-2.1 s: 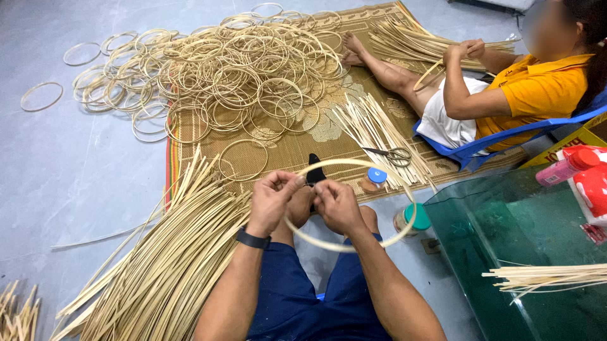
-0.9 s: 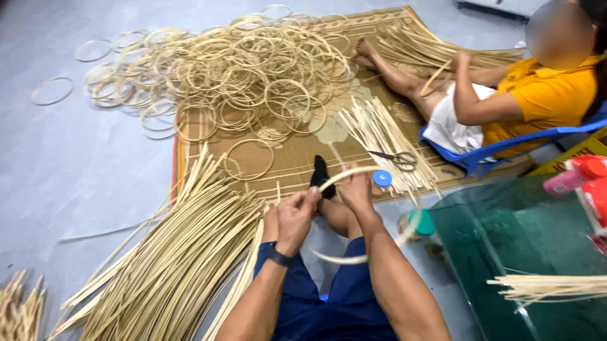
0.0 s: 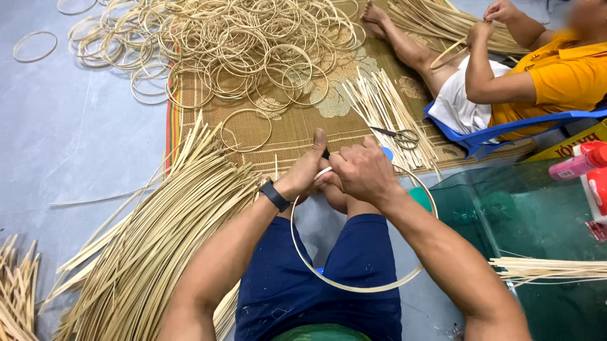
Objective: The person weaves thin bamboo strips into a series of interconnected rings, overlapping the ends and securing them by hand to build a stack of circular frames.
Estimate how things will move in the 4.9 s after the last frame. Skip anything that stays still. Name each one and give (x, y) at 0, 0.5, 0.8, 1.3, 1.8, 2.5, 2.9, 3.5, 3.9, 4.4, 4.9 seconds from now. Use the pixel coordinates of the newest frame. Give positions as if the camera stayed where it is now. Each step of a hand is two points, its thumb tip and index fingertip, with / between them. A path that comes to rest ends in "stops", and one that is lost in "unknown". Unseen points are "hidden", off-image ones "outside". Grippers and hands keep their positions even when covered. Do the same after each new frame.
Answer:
bamboo ring: (363, 227) (352, 195) (350, 174) (329, 149) (296, 216) hidden hidden hidden hidden hidden hidden
flat bamboo strip / ring: hidden hidden hidden hidden hidden hidden (243, 198) (378, 191) (327, 220) (311, 205) (313, 205)
thin pale binding strip: hidden hidden hidden hidden hidden (308, 205) (352, 197) (425, 184) (492, 171) (327, 211) (349, 200)
left hand: (317, 132)/(316, 180) (301, 132)/(311, 161) (295, 134)/(298, 157) (259, 128)/(270, 147) (233, 187)/(245, 196) (247, 271)/(231, 264) (237, 230)/(238, 235) (216, 235)/(215, 241) (160, 189)/(160, 182) (315, 172)/(311, 181) (320, 192)/(319, 196)
right hand: (321, 178)/(340, 167) (346, 140)/(371, 151) (379, 119)/(384, 138) (403, 136)/(378, 138) (342, 178)/(342, 180) (304, 209)/(305, 216) (329, 200)/(320, 213) (478, 163)/(509, 164) (459, 158)/(474, 144) (337, 197)/(315, 184) (337, 194)/(339, 171)

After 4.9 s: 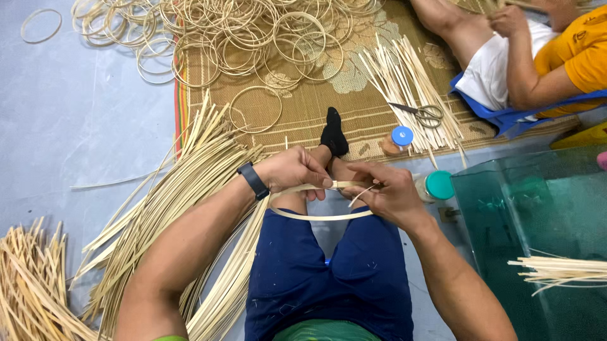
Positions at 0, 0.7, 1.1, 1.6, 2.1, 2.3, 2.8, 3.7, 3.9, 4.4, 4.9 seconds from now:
flat bamboo strip / ring: (321, 201) (319, 202) (317, 202) (345, 141) (379, 186) (346, 174) (355, 154) (351, 138) (405, 221) (334, 156) (330, 204)
thin pale binding strip: (359, 196) (358, 210) (358, 211) (339, 176) (346, 183) (339, 178) (342, 195) (332, 184) hidden hidden hidden
left hand: (328, 185)/(327, 189) (320, 198)/(326, 206) (323, 199)/(324, 206) (325, 177)/(332, 177) (343, 206)/(350, 211) (341, 199)/(347, 199) (329, 182)/(334, 186) (317, 178)/(323, 177) (357, 239)/(361, 246) (321, 198)/(331, 193) (337, 227)/(346, 222)
right hand: (347, 189)/(349, 164) (344, 201)/(347, 173) (342, 202)/(344, 173) (352, 181)/(356, 182) (345, 174)/(349, 173) (345, 179)/(355, 173) (360, 219)/(353, 217) (345, 203)/(340, 205) (351, 184)/(345, 193) (331, 215)/(328, 214) (338, 184)/(332, 189)

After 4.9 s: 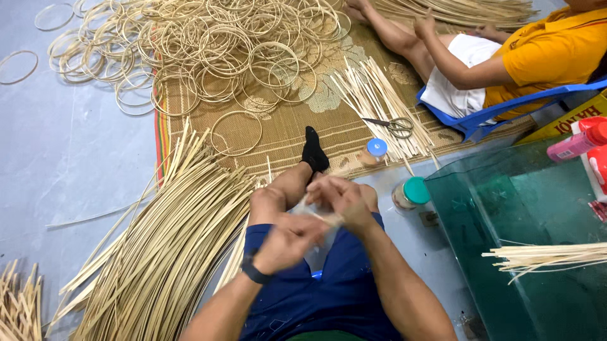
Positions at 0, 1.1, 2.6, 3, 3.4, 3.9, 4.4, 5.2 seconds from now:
flat bamboo strip / ring: (315, 213) (312, 280) (295, 275) (311, 187) (336, 211) (363, 211) (335, 200) (362, 260)
left hand: (323, 234)/(331, 229) (297, 223)/(295, 220) (309, 216)/(301, 230) (280, 183)/(282, 178) (310, 207)/(315, 194) (330, 210)/(325, 205) (312, 200)/(314, 200) (308, 185)/(323, 222)
right hand: (321, 193)/(316, 199) (294, 205)/(293, 204) (313, 223)/(318, 223) (406, 197)/(393, 196) (324, 205)/(323, 222) (327, 208)/(335, 209) (332, 195)/(333, 188) (313, 219)/(332, 212)

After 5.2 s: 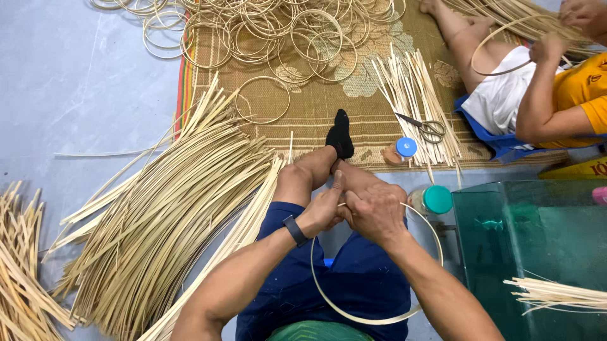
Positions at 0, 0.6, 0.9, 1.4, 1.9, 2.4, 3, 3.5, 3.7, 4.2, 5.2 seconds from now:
flat bamboo strip / ring: (377, 260) (359, 241) (354, 225) (339, 198) (339, 206) (309, 211) hidden hidden hidden hidden hidden
flat bamboo strip / ring: hidden hidden hidden hidden hidden hidden hidden (271, 211) (273, 208) (277, 209) (413, 203)
left hand: (336, 173)/(342, 213) (329, 178)/(326, 198) (315, 173)/(317, 191) (299, 142)/(301, 159) (317, 145)/(316, 160) (270, 152)/(276, 160) (247, 223)/(237, 218) (256, 220)/(249, 220) (257, 218)/(250, 219) (247, 210)/(245, 213) (219, 203)/(219, 206)
right hand: (335, 209)/(356, 206) (368, 182)/(386, 195) (389, 174)/(397, 190) (402, 162)/(382, 170) (394, 157)/(379, 172) (361, 180)/(358, 178) (360, 189)/(358, 187) (345, 205)/(343, 200) (345, 209)/(344, 204) (343, 204)/(341, 200) (549, 195)/(590, 198)

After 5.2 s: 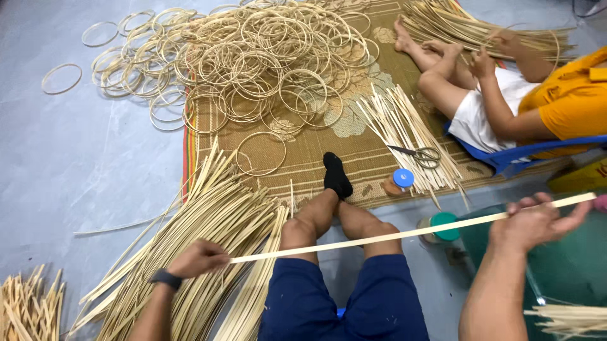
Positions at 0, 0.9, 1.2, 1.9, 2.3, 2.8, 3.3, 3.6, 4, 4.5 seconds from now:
flat bamboo strip / ring: (413, 233) (332, 243) (331, 245) (330, 249) (360, 249) (338, 216) (333, 217) (336, 222) (355, 199) (355, 202)
thin pale binding strip: hidden hidden hidden hidden hidden hidden hidden outside (465, 264) (447, 260)
left hand: (226, 258)/(226, 261) (328, 208)/(328, 215) (347, 220)/(340, 228) (346, 243)/(343, 251) (347, 248)/(343, 253) (310, 218)/(316, 224) (304, 218)/(310, 223) (311, 221)/(316, 226) (331, 227)/(338, 229) (337, 232)/(342, 234)
right hand: (547, 207)/(588, 205) (371, 232)/(352, 221) (359, 236)/(343, 231) (357, 248)/(358, 239) (366, 253)/(371, 244) (558, 276)/(558, 272) (556, 256)/(551, 253) (509, 226)/(511, 229) (362, 236)/(359, 229) (347, 237)/(346, 233)

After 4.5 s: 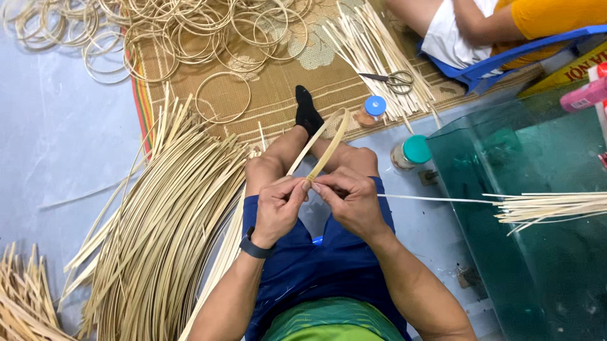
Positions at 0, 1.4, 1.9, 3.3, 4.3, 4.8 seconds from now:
flat bamboo strip / ring: (322, 150) (369, 197) (301, 157) (379, 213) (296, 148) (316, 168)
thin pale binding strip: (417, 198) (364, 203) hidden (368, 244) (389, 158) (318, 149)
left hand: (306, 183)/(312, 184) (336, 230)/(343, 233) (302, 194)/(309, 190) (342, 247)/(345, 252) (275, 178)/(268, 165) (260, 189)/(268, 183)
right hand: (317, 187)/(316, 182) (302, 179)/(306, 183) (302, 204)/(287, 201) (301, 199)/(299, 207) (304, 167)/(288, 166) (275, 175)/(275, 170)

